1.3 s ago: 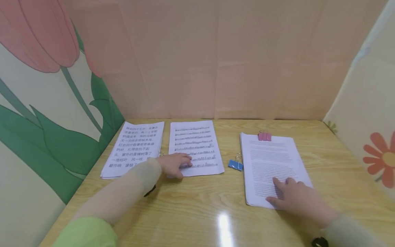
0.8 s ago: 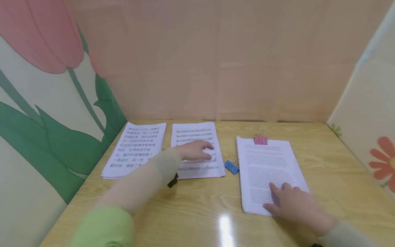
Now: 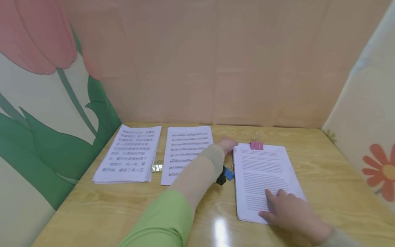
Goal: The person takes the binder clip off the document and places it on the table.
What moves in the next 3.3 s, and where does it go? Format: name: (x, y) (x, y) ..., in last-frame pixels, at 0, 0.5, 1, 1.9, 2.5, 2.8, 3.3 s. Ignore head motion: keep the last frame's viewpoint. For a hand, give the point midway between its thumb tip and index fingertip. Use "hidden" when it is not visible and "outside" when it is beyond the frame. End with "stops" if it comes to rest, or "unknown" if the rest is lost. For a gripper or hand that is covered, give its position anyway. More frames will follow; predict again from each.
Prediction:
white printed text document: (267, 181) (267, 181) (267, 182) (268, 181) (253, 183) (231, 177) (220, 178)
pink binder clip: (256, 145) (256, 145) (257, 144) (264, 139) (251, 131) (229, 127) (217, 128)
left hand: (245, 146) (248, 145) (247, 140) (251, 135) (234, 129) (213, 126) (201, 126)
right hand: (269, 204) (269, 204) (269, 204) (272, 196) (264, 156) (250, 134) (228, 117)

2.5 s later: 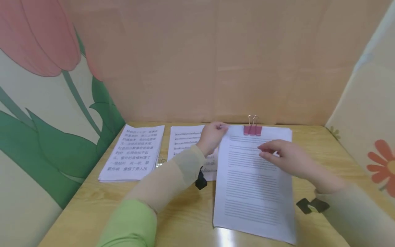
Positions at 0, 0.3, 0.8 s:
white printed text document: (255, 180) (233, 174) (222, 175)
pink binder clip: (252, 129) (230, 125) (218, 126)
left hand: (236, 127) (215, 124) (202, 125)
right hand: (266, 153) (251, 131) (230, 115)

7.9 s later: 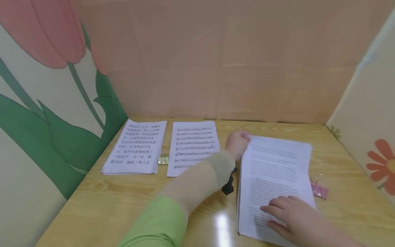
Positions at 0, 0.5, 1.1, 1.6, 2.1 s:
left hand: (258, 137) (258, 140) (259, 145) (263, 149) (252, 223)
right hand: (269, 219) (269, 227) (267, 233) (268, 233) (270, 234)

